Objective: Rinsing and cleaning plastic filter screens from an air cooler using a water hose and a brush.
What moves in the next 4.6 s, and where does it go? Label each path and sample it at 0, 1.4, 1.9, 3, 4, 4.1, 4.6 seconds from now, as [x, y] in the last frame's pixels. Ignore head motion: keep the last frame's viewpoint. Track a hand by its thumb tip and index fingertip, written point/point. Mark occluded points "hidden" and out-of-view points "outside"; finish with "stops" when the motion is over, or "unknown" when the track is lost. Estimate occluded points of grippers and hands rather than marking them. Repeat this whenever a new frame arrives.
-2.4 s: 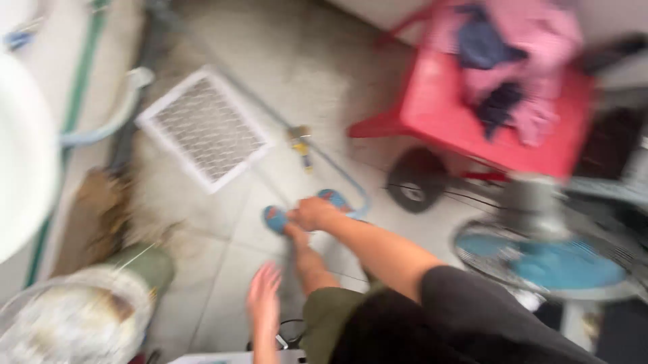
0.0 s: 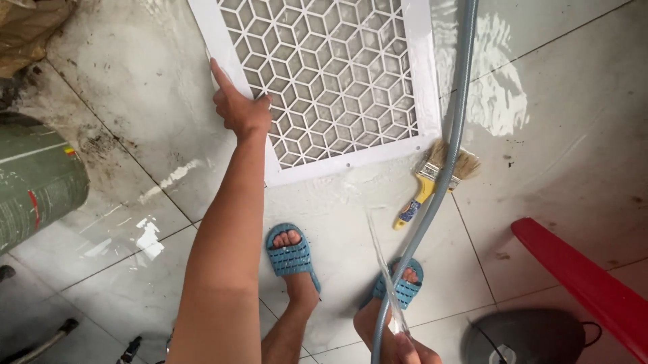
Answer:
white plastic lattice filter screen: [322, 66] [326, 102] [328, 107] [307, 124] [299, 108] [295, 106] [295, 102]
gray water hose: [449, 162] [443, 189] [439, 197] [430, 195] [434, 190] [436, 187] [440, 191]
left hand: [265, 100]/[210, 62] [282, 118]/[215, 113] [281, 117]/[218, 112] [266, 142]/[199, 128] [230, 149]/[208, 121] [229, 149]/[209, 122] [226, 153]/[206, 137]
right hand: [397, 337]/[401, 347] [382, 340]/outside [385, 345]/outside [358, 346]/outside [356, 345]/outside stops

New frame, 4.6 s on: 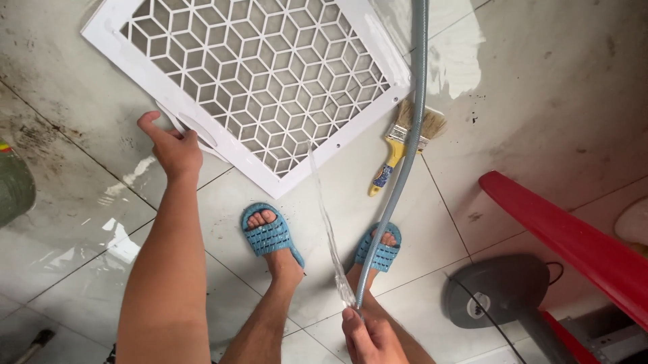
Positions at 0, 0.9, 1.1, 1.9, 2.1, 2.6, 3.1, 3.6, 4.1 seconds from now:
white plastic lattice filter screen: [253, 69] outside [265, 13] [262, 24] [264, 37] [244, 64] [228, 51] [225, 57] [237, 61]
gray water hose: [411, 150] [525, 151] [561, 150] outside outside [631, 270] [623, 268] [577, 234] [445, 260]
left hand: [186, 134]/[161, 118] outside outside [153, 192]/[142, 96] [165, 182]/[154, 144] [145, 171]/[122, 150] [131, 161]/[113, 141] [122, 166]/[104, 139] [139, 219]/[130, 162]
right hand: [343, 305]/[355, 347] [366, 344]/[347, 352] [378, 337]/[355, 353] outside outside outside outside outside [283, 353]/[284, 345]

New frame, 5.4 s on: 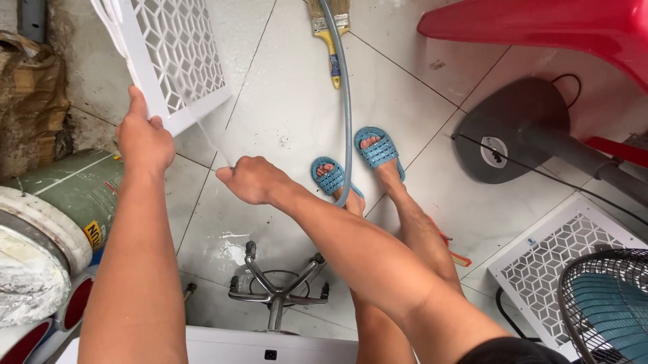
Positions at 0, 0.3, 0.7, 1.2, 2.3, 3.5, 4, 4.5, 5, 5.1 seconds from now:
white plastic lattice filter screen: [170, 42] [170, 32] [167, 24] [164, 16] [164, 13] [165, 24] [166, 23] [171, 35] [171, 47] [171, 49]
gray water hose: [346, 96] [345, 84] [347, 75] [343, 47] [345, 36] [355, 45] [357, 48] [364, 62] [380, 81] [373, 76]
right hand: [222, 170]/[246, 186] [214, 144]/[236, 172] [208, 151]/[238, 178] [200, 98]/[233, 134] [250, 95]/[271, 126] [249, 97]/[283, 113] [260, 110]/[288, 127] [274, 108]/[300, 124] [292, 116]/[314, 132] [281, 122]/[309, 129]

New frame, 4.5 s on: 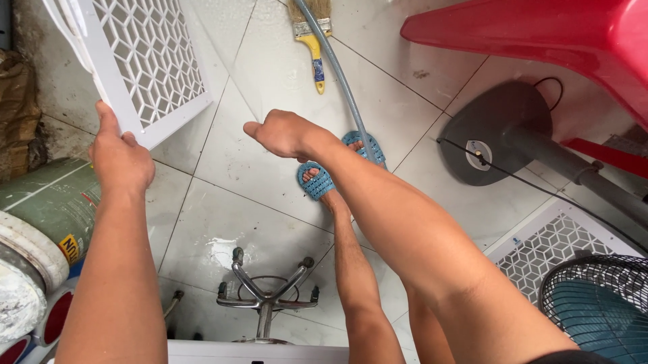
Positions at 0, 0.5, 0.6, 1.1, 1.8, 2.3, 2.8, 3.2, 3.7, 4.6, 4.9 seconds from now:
white plastic lattice filter screen: [140, 45] [141, 58] [141, 59] [144, 55] [153, 67] [147, 63] [145, 60] [145, 60] [151, 71] [150, 80] [148, 81]
gray water hose: [340, 76] [358, 94] [350, 89] [317, 122] [316, 137] [317, 126] [328, 103] [327, 101] [320, 98] [322, 111] [321, 118]
left hand: [123, 140]/[96, 103] [113, 143]/[91, 104] [113, 133]/[88, 105] [119, 136]/[94, 102] [115, 139]/[93, 100] [119, 141]/[94, 102] [118, 139]/[92, 104] [124, 146]/[97, 116] [120, 139]/[93, 104] stops
right hand: [249, 124]/[277, 140] [269, 130]/[292, 146] [257, 137]/[286, 144] [233, 149]/[249, 158] [198, 171]/[220, 181] [216, 121]/[241, 148] [227, 135]/[251, 139] [215, 132]/[233, 154] [174, 127]/[206, 128] [192, 133]/[225, 146] [174, 149]/[205, 153]

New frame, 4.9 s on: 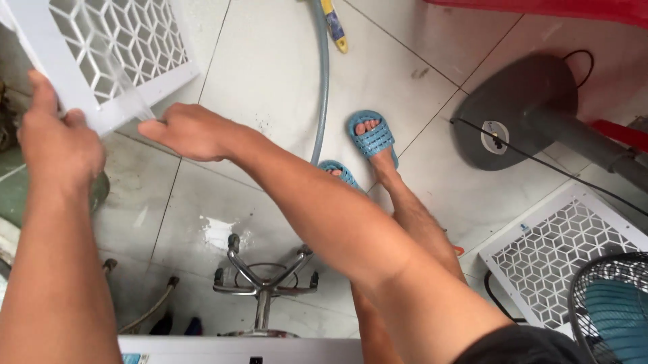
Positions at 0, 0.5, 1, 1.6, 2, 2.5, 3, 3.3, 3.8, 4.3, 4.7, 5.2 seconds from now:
white plastic lattice filter screen: [106, 38] [117, 53] [114, 33] [100, 13] [100, 8] outside outside outside outside outside outside outside
gray water hose: [324, 89] [322, 81] [320, 68] [322, 41] [324, 41] [322, 35] [326, 16] [327, 10] outside outside outside [309, 24]
left hand: [70, 113]/[33, 72] [74, 124]/[71, 126] [83, 119]/[57, 70] [84, 123]/[46, 77] [87, 118]/[50, 73] [87, 117]/[48, 72] [87, 115]/[48, 72] [87, 116]/[47, 74] [89, 115]/[48, 74] [91, 114]/[52, 75] [92, 114]/[53, 76] [113, 118]/[80, 74]
right hand: [140, 125]/[181, 130] [182, 89]/[209, 94] [206, 103]/[232, 106] [200, 61]/[233, 72] [216, 82]/[244, 82] [210, 22]/[236, 42] [206, 16]/[234, 25] [182, 2]/[223, 33] outside outside outside [144, 27]/[206, 69]

